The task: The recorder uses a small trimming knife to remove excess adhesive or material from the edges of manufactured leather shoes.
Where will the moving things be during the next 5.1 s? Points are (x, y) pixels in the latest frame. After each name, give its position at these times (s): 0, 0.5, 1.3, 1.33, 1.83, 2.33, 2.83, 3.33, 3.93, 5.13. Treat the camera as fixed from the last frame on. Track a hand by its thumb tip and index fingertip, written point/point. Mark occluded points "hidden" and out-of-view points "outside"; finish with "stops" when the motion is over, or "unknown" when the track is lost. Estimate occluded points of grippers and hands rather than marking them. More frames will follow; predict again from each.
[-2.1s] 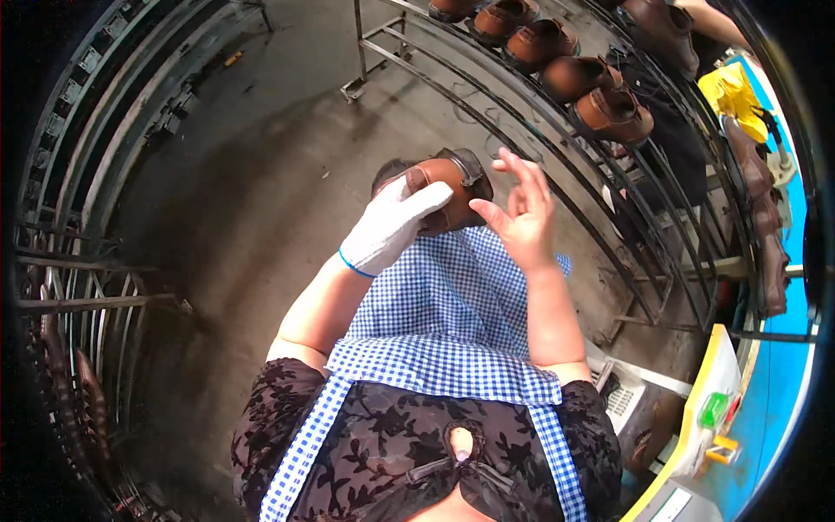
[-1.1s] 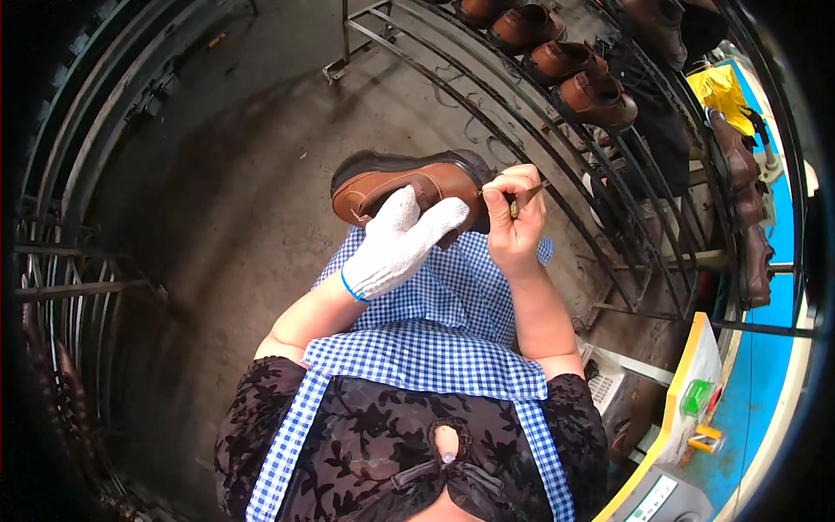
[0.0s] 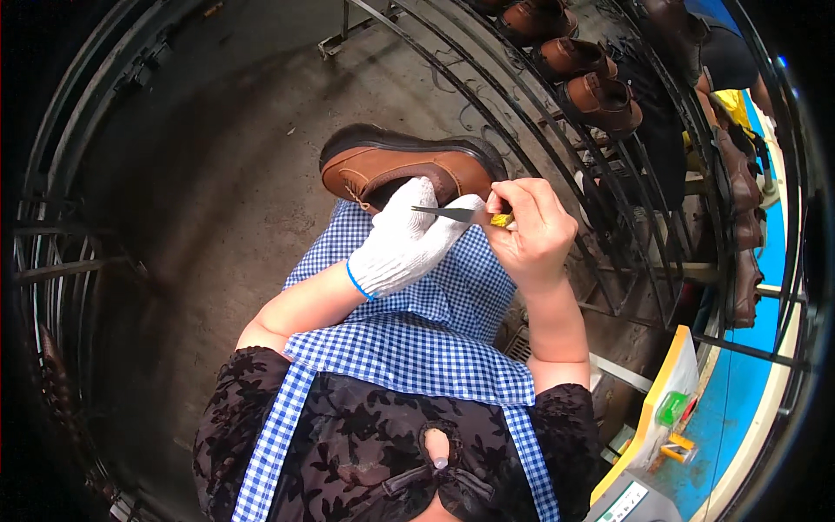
brown leather shoe: (411, 170) (419, 181) (422, 181) (422, 181) (419, 182) (423, 190) (419, 176) (421, 163) (409, 212) (406, 251)
small yellow-handled trimming knife: (476, 217) (492, 223) (512, 222) (512, 222) (517, 218) (490, 271) (550, 205) (550, 214) (550, 224) (531, 210)
left hand: (463, 218)/(450, 213) (469, 217)/(453, 212) (470, 206)/(462, 201) (471, 206)/(463, 201) (467, 210)/(464, 188) (468, 209)/(462, 198) (476, 234)/(460, 219) (465, 319)/(478, 292) (440, 175)/(429, 112) (462, 237)/(470, 179)
right hand: (488, 204)/(496, 191) (486, 204)/(501, 194) (500, 193)/(506, 189) (500, 193)/(506, 189) (502, 193)/(507, 185) (497, 232)/(501, 225) (516, 216)/(514, 185) (497, 230)/(452, 212) (504, 215)/(502, 201) (512, 227)/(518, 214)

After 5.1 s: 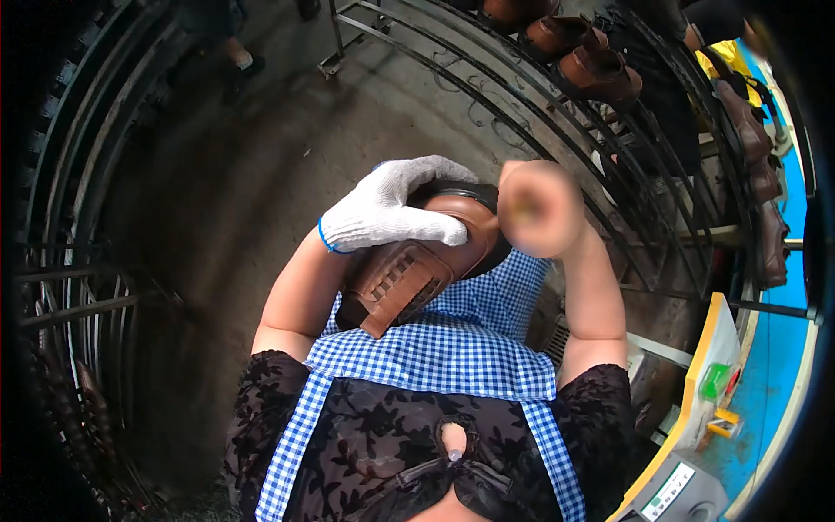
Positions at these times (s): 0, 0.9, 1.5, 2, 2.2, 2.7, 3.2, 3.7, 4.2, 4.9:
brown leather shoe: (420, 261) (430, 211) (421, 143) outside outside outside stops
brown leather shoe: outside outside outside outside outside outside outside (428, 145) (398, 148) (449, 162)
small yellow-handled trimming knife: (526, 206) hidden hidden (484, 146) (477, 144) (469, 150) (475, 153) (490, 138) (463, 188) (512, 199)
left hand: (459, 244)/(465, 185) (416, 161)/(389, 123) (371, 219)/(366, 188) (319, 11)/(324, 12) outside outside outside (398, 126)/(429, 116) (401, 159)/(415, 138) (414, 219)/(380, 155)
right hand: (510, 226)/(514, 213) (452, 193)/(444, 180) (470, 155)/(468, 146) (465, 151)/(464, 151) (459, 150)/(458, 155) (450, 145)/(449, 152) (461, 158)/(449, 166) (457, 159)/(463, 119) (467, 165)/(466, 116) (468, 234)/(448, 219)

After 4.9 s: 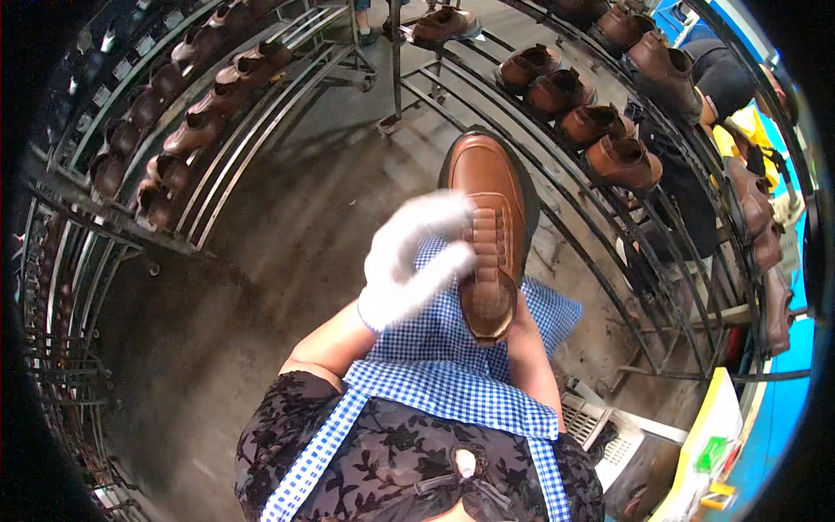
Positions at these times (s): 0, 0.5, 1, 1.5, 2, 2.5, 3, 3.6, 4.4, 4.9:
brown leather shoe: (488, 232) (449, 284) (440, 309) (449, 315) (457, 316) stops
small yellow-handled trimming knife: (541, 263) (561, 273) (500, 287) (515, 269) (532, 269) (529, 263) (528, 262) (526, 257) (527, 251) (535, 269)
left hand: (470, 263)/(454, 211) (484, 261)/(481, 213) (502, 295)/(503, 251) (507, 300)/(508, 257) (510, 302)/(512, 266) stops
right hand: (497, 293)/(482, 279) (531, 263)/(528, 247) (523, 289)/(528, 277) (532, 282)/(533, 272) (530, 288)/(535, 281) (531, 286)/(537, 281) (532, 286)/(539, 279) (532, 286)/(537, 281) (532, 285)/(535, 280) (535, 297)/(541, 290)

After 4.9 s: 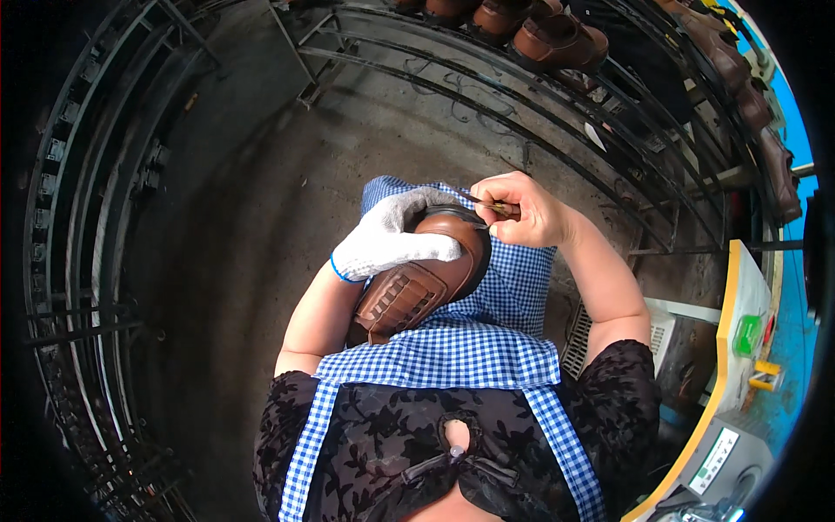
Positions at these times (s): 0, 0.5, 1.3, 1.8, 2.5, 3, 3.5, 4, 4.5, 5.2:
brown leather shoe: (423, 274) (427, 278) (402, 260) (403, 267) (409, 267) (407, 265) (414, 275) stops
small yellow-handled trimming knife: (483, 202) (489, 200) (468, 204) (483, 213) (493, 215) (487, 212) (468, 201) (473, 220) (497, 225) (490, 232)
left hand: (458, 255)/(462, 212) (461, 260)/(459, 218) (419, 222)/(402, 178) (433, 233)/(413, 187) (440, 236)/(420, 190) (430, 234)/(410, 186) (446, 250)/(428, 198) (450, 251)/(434, 198) (443, 247)/(420, 195) (443, 250)/(425, 200)
right hand: (494, 235)/(497, 224) (487, 222)/(490, 214) (499, 224)/(479, 204) (508, 227)/(491, 208) (520, 232)/(502, 212) (518, 240)/(497, 215) (502, 229)/(472, 204) (499, 238)/(476, 219) (523, 246)/(504, 221) (517, 248)/(497, 228)

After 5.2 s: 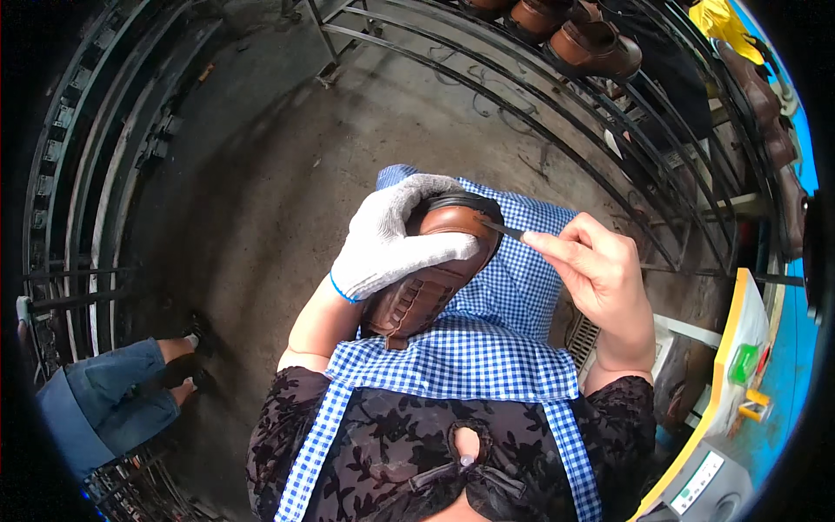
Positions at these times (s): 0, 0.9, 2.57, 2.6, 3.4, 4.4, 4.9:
small yellow-handled trimming knife: (522, 235) (530, 233) (505, 225) (505, 225) (508, 200) (511, 231) (495, 220)
right hand: (547, 254)/(532, 232) (554, 261)/(528, 230) (542, 255)/(505, 222) (542, 256)/(506, 223) (541, 234)/(515, 201) (546, 251)/(521, 224) (521, 237)/(494, 208)

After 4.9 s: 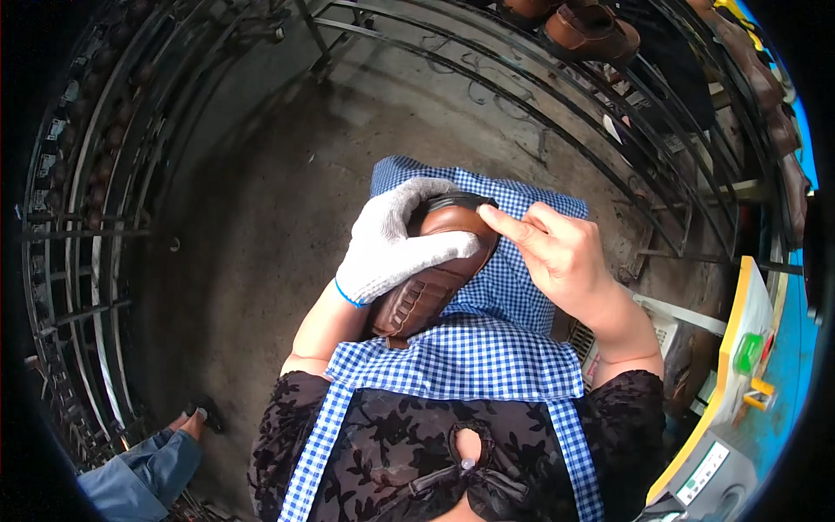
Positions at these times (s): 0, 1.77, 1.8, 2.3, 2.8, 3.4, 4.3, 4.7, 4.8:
brown leather shoe: (433, 269) (436, 271) (436, 271) (436, 270) (413, 243) (392, 204) (413, 125) (363, 1) outside
small yellow-handled trimming knife: (493, 215) (514, 231) (514, 231) (520, 230) (509, 189) hidden hidden hidden hidden
left hand: (475, 249)/(456, 198) (475, 253)/(455, 198) (475, 253)/(455, 198) (479, 252)/(458, 198) (412, 198)/(398, 153) (300, 142)/(351, 131) (396, 174)/(436, 160) (357, 53)/(357, 26) (345, 7)/outside
right hand: (522, 232)/(492, 203) (551, 253)/(520, 225) (553, 255)/(521, 228) (545, 259)/(511, 225) (518, 219)/(510, 182) (468, 290)/(479, 228) (438, 217)/(458, 156) (465, 174)/(491, 132) (477, 156)/(496, 127)

